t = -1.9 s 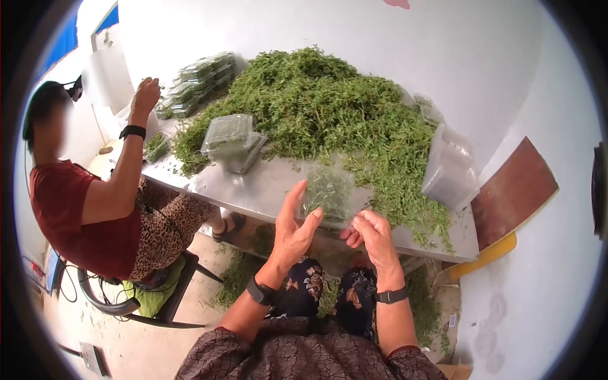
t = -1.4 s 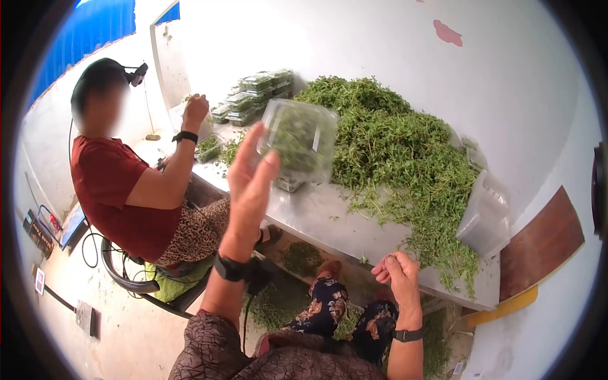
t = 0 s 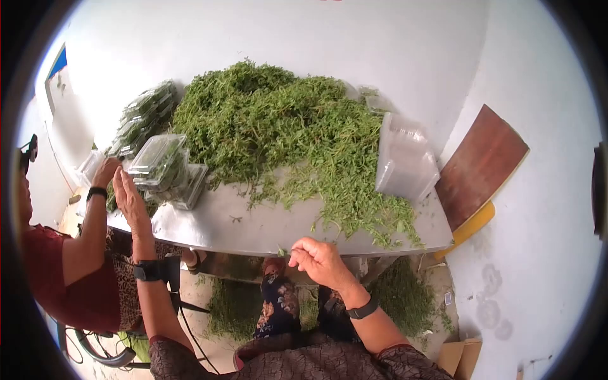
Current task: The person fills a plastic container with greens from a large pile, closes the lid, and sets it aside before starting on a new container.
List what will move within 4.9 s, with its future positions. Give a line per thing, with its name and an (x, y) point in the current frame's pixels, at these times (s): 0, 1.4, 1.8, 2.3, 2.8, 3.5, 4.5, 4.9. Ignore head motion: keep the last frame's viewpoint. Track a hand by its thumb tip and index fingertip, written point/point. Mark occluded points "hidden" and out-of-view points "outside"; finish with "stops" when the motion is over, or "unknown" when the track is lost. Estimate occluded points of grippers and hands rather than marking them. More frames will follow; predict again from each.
left hand: (120, 175)/(119, 166) (243, 221)/(235, 215) (243, 221)/(236, 217) (243, 222)/(237, 218) (243, 222)/(238, 220) (242, 222)/(238, 220) (348, 211)/(358, 175) (391, 190)/(400, 166)
right hand: (292, 252)/(293, 255) (409, 169)/(408, 166) (416, 154)/(414, 153) (415, 163)/(413, 160) (412, 168)/(414, 167) (427, 132)/(432, 129) (421, 141)/(427, 142) (426, 136)/(426, 135)

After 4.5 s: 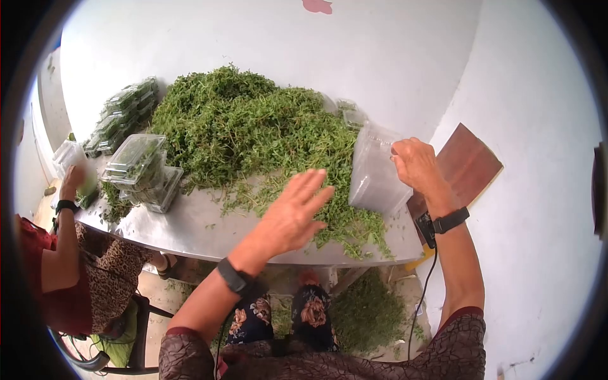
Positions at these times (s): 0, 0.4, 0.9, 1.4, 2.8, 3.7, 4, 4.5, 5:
open clear plastic clamshell: (385, 161) (386, 166) (426, 102) (240, 214) (228, 202) (216, 202) (232, 208) (227, 205) (226, 204)
left hand: (320, 222)/(332, 187) (363, 203)/(372, 181) (349, 212)/(354, 183) (200, 229)/(192, 216) (242, 250)/(208, 221) (196, 227)/(168, 217) (195, 220)/(171, 210) (195, 226)/(171, 215) (203, 228)/(177, 215)
right hand: (395, 158)/(400, 158) (400, 153)/(400, 152) (452, 123)/(447, 124) (283, 240)/(268, 235) (199, 237)/(203, 237) (265, 258)/(266, 238) (263, 259)/(266, 240) (284, 231)/(289, 210) (307, 166)/(328, 137)

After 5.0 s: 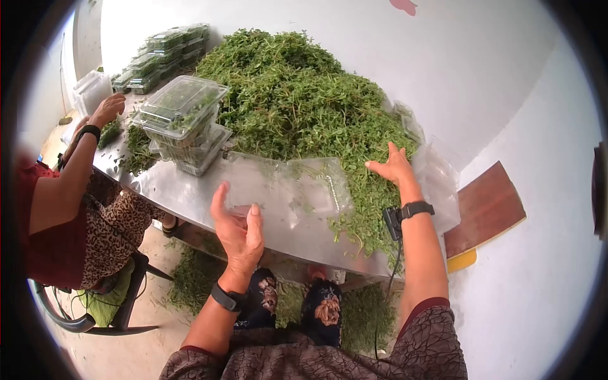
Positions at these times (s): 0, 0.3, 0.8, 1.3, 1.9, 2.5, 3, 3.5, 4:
open clear plastic clamshell: (285, 187) (285, 186) (288, 190) (291, 190) (294, 194) (296, 200) (296, 200) stops
handful of green sprigs: hidden hidden hidden hidden hidden hidden (394, 172) (328, 202) (322, 204)
right hand: (366, 164)/(391, 140) (358, 174)/(365, 159) (379, 164)/(383, 155) (375, 159)/(388, 135) (392, 151)/(390, 143) (370, 186)/(382, 163) (405, 158)/(406, 149) (348, 187)/(354, 182) (340, 227)/(346, 216)

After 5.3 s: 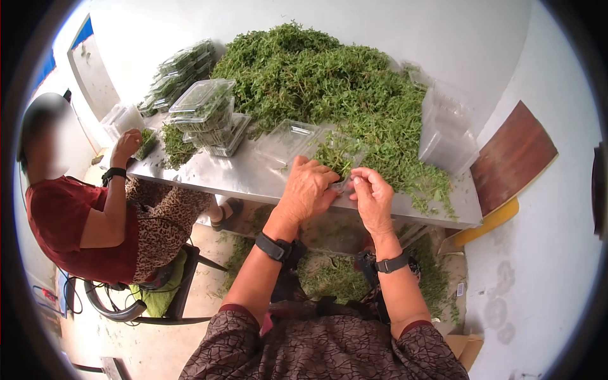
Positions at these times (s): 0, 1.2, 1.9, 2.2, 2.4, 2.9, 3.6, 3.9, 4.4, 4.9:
open clear plastic clamshell: (313, 154) (305, 153) (308, 148) stops
small bunch of green sprigs: hidden hidden hidden hidden (386, 134) (402, 126) (343, 146) (341, 152) (324, 155) hidden
left hand: (334, 192)/(334, 182) (331, 190)/(325, 178) (332, 187)/(325, 164) (331, 187)/(321, 161) (331, 185)/(320, 161) (331, 183)/(318, 161) (329, 183)/(315, 158) (326, 181)/(315, 160) (294, 168)/(299, 159) (332, 190)/(324, 175)
right hand: (354, 179)/(350, 171) (341, 150)/(345, 148) (356, 134)/(358, 120) (378, 133)/(388, 114) (384, 140)/(388, 128) (406, 114)/(415, 116) (359, 130)/(359, 131) (366, 147)/(365, 144) (338, 179)/(337, 170) (340, 165)/(335, 157)

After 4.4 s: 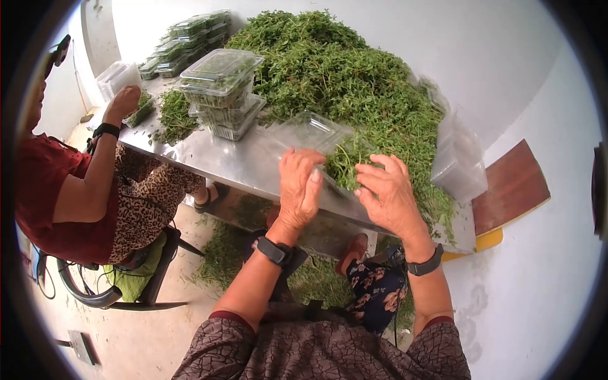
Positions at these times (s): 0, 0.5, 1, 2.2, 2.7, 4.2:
left hand: (318, 171)/(322, 161) (350, 201)/(343, 182) (350, 199)/(342, 182) (342, 191)/(343, 182) (348, 196)/(345, 181) (348, 192)/(340, 163)
right hand: (360, 190)/(359, 180) (367, 178)/(362, 167) (346, 162)/(345, 162) (354, 168)/(350, 160) (343, 162)/(344, 161) (408, 130)/(405, 123)

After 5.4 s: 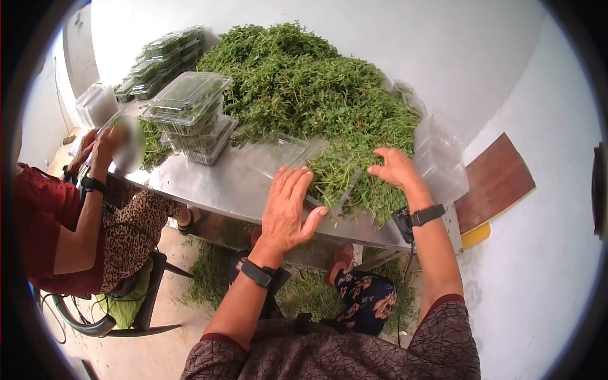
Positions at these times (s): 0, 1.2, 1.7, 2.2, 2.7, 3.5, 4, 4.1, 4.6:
small bunch of green sprigs: hidden (374, 181) (347, 162) (330, 168) hidden hidden hidden hidden hidden
small bunch of green sprigs: hidden hidden hidden hidden (358, 156) (365, 152) (349, 164) (336, 170) hidden
right hand: (368, 171)/(377, 152) (382, 178)/(383, 175) (370, 157)/(367, 145) (362, 166)/(359, 150) (359, 161)/(354, 147) (377, 150)/(380, 149) (370, 155)/(371, 147) (369, 175)/(369, 166) (348, 220)/(350, 210)

